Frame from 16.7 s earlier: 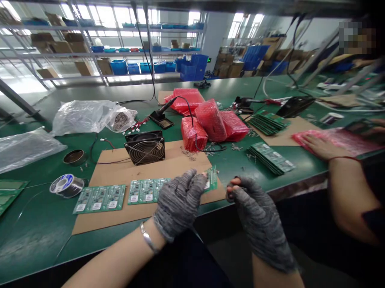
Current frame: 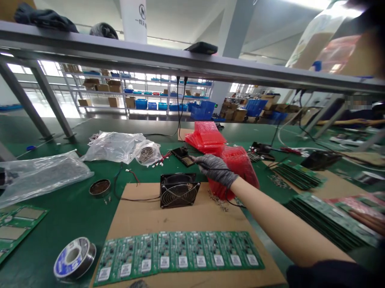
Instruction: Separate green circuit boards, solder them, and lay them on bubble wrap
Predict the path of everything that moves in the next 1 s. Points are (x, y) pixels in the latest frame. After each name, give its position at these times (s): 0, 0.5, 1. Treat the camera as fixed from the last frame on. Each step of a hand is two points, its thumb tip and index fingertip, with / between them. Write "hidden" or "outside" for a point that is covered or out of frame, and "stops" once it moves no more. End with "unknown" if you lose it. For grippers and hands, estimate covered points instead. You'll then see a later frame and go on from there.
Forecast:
black and red soldering iron: (203, 163) (213, 158) (230, 191)
right hand: (198, 164)/(197, 161) (205, 157)/(207, 157) (253, 192)/(256, 188)

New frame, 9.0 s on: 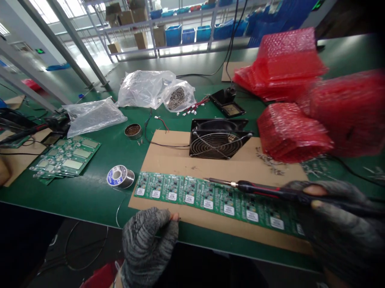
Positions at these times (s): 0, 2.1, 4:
black and red soldering iron: hidden (301, 202) (335, 216)
thin solder wire strand: (180, 218) (204, 217) (234, 222)
left hand: (171, 215)/(168, 216) (194, 215)/(194, 216) (223, 220)/(226, 221)

